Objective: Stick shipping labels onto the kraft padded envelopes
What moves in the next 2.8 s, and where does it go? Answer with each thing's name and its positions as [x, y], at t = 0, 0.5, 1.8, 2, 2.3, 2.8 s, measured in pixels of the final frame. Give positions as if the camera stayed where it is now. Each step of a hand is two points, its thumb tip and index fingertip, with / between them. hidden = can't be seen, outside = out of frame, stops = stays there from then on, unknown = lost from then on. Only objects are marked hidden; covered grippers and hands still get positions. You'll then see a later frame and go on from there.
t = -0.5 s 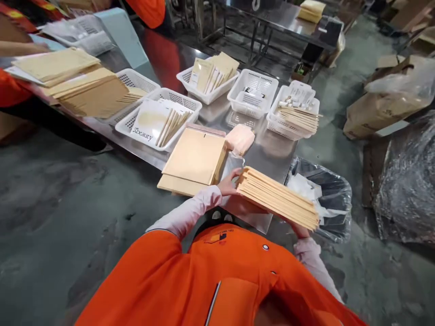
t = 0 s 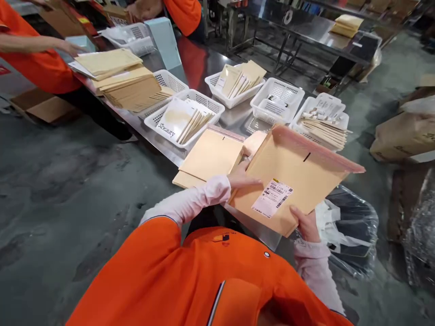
stack of labeled kraft envelopes: [292, 179] [273, 150] [168, 99] [155, 81] [155, 76] [155, 76]
bunch of white 'beauty' envelopes: [181, 121] [172, 108] [162, 94] [173, 114] [167, 110] [179, 107]
right hand: [290, 205]/[295, 194] [275, 191]/[283, 189] [189, 114]/[197, 121] [183, 119]/[198, 119] [171, 148]/[182, 138] [184, 148]/[192, 134]

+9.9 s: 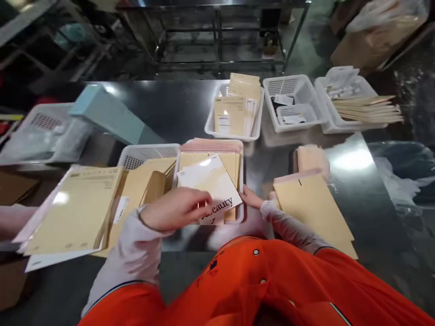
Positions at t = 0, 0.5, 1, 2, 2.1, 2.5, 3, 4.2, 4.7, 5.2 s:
folded bundle of shipping labels: [224, 122] [227, 122] [228, 123] [258, 159] [258, 158] [267, 150] [263, 155] [267, 169] [295, 203] [348, 252]
thin rubber band: hidden hidden hidden [255, 163] [255, 163] [265, 154] [261, 158] hidden [263, 169] hidden
left hand: [209, 207]/[209, 208] [224, 121]/[228, 115] [223, 122]/[225, 118] [258, 156]/[259, 152] [257, 154]/[258, 151] [260, 172]/[261, 157] [255, 151]/[252, 156] [257, 168]/[254, 171] [268, 176]/[257, 175] [341, 137]/[324, 139]
right hand: [236, 191]/[236, 189] [255, 204]/[254, 198] [258, 203]/[254, 199] [265, 150]/[240, 161] [266, 148]/[242, 160] [274, 141]/[254, 141] [268, 149]/[249, 147] [260, 161]/[248, 164] [283, 198]/[269, 194] [323, 234]/[320, 229]

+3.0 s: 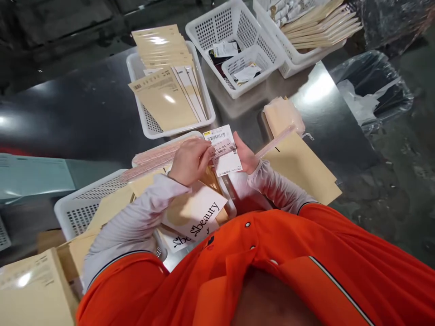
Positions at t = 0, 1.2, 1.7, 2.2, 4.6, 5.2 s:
folded bundle of shipping labels: [223, 150] [234, 165] [277, 191] [335, 210] [360, 184] outside
thin rubber band: [223, 151] hidden [232, 161] hidden hidden hidden
left hand: [212, 148]/[213, 153] [225, 160]/[224, 165] [240, 167]/[228, 169] [303, 86]/[284, 95] unknown
right hand: [228, 132]/[206, 140] [225, 151]/[214, 162] [264, 182]/[249, 183] [310, 196]/[306, 191] [343, 172]/[336, 173] outside/[403, 220]

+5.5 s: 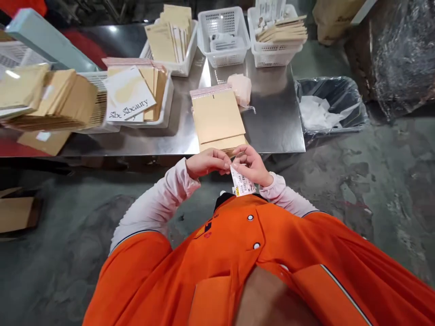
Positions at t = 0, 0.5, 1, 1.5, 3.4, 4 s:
folded bundle of shipping labels: [242, 181] [213, 186] [169, 186] [224, 157] hidden [218, 145]
kraft padded envelope: [217, 114] [217, 114] [217, 114] [217, 114] hidden [270, 113]
left hand: [231, 170]/[228, 170] [200, 173]/[199, 174] [161, 172]/[163, 171] [227, 155]/[224, 147] unknown
right hand: [231, 165]/[233, 155] [195, 171]/[202, 159] [159, 172]/[164, 167] [221, 150]/[227, 149] unknown

